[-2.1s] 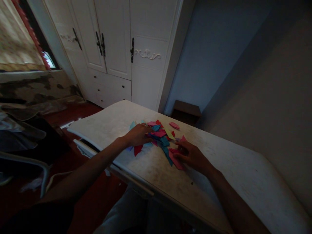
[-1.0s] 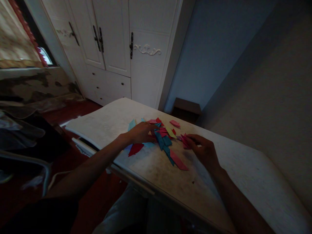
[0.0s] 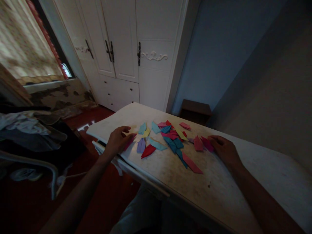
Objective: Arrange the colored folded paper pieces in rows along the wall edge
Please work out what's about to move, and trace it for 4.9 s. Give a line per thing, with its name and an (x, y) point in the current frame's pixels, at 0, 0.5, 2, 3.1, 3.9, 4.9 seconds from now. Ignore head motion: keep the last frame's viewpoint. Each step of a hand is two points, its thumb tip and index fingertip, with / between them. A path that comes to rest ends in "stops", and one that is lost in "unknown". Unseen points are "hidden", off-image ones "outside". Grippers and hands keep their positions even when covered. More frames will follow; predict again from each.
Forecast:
magenta folded paper: (129, 141) (138, 136) (137, 139) stops
dark magenta folded paper: (207, 144) (198, 147) (188, 148) (188, 148) (187, 145) (188, 141)
light blue folded paper: (155, 127) (155, 127) (157, 124) (151, 116) stops
left hand: (135, 133)/(131, 130) (141, 137)/(142, 130) (149, 122)/(151, 120) (158, 127)/(162, 126) (161, 134)/(164, 134) (154, 122)/(154, 121)
right hand: (209, 137)/(208, 139) (198, 141)/(196, 139) (162, 124)/(161, 125) (183, 129)/(182, 124) (189, 143)/(189, 134) (191, 137)/(191, 134)

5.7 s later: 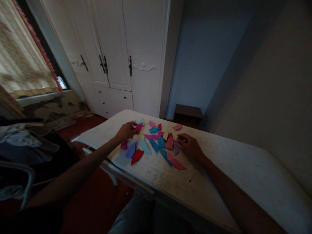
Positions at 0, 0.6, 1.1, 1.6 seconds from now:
pink folded paper: (170, 143) (162, 144) stops
magenta folded paper: (139, 127) (132, 130) stops
lime green folded paper: (166, 134) (163, 133) (160, 133) (156, 130)
red folded paper: hidden (165, 136) (159, 133) (159, 133)
left hand: (140, 130)/(139, 127) (153, 137)/(155, 132) (157, 137)/(159, 135) (151, 134)/(155, 131)
right hand: (178, 139)/(176, 136) (167, 150)/(164, 144) (170, 148)/(169, 140) (176, 141)/(174, 137)

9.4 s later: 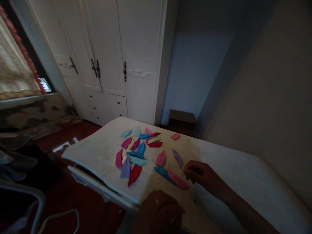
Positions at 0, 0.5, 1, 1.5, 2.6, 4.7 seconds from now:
long pink folded paper: (178, 180) (173, 175) (172, 168) (172, 162) (203, 165) (262, 158)
pink folded paper: (161, 158) (161, 158) (160, 159) (171, 157) stops
long teal folded paper: (162, 173) (162, 173) (160, 171) (157, 164) stops
left hand: (172, 213)/(182, 212) (179, 189)/(184, 189) (179, 193)/(182, 190) (177, 184)/(175, 170) (201, 168)/(196, 167) (219, 209)/(226, 211)
right hand: (183, 170)/(185, 176) (162, 159)/(162, 152) (163, 155)/(164, 153) (175, 147)/(177, 148) (202, 169)/(198, 169) (255, 161)/(257, 159)

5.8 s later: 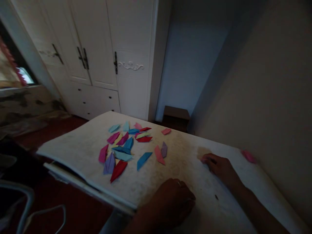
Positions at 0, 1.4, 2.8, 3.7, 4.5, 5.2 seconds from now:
small pink folded paper: (166, 131) (166, 131) hidden (232, 148) (233, 151) (234, 151)
left hand: (190, 203)/(196, 205) (131, 149)/(132, 142) unknown
right hand: (202, 158)/(201, 162) (199, 163)/(198, 163) (200, 160)/(197, 163) (199, 161)/(198, 163) (197, 157)/(195, 160) (200, 156)/(197, 159)

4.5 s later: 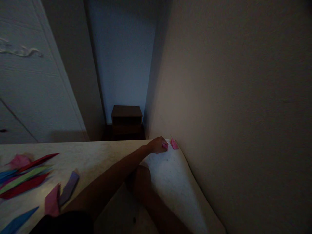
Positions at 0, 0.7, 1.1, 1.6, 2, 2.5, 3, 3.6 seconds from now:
pale pink folded paper: (20, 161) (20, 161) (20, 161) (20, 161) (20, 161) (20, 161) (19, 165) (10, 161)
left hand: (165, 149)/(168, 146) (169, 151)/(168, 141) (165, 153)/(165, 140) (132, 170)/(138, 159) outside outside outside outside
right hand: (126, 174)/(126, 176) (129, 171)/(127, 175) (126, 176)/(127, 182) (123, 183)/(125, 191) (117, 182)/(122, 177) (57, 190)/(73, 184) (6, 169)/(30, 167) outside/(11, 161)

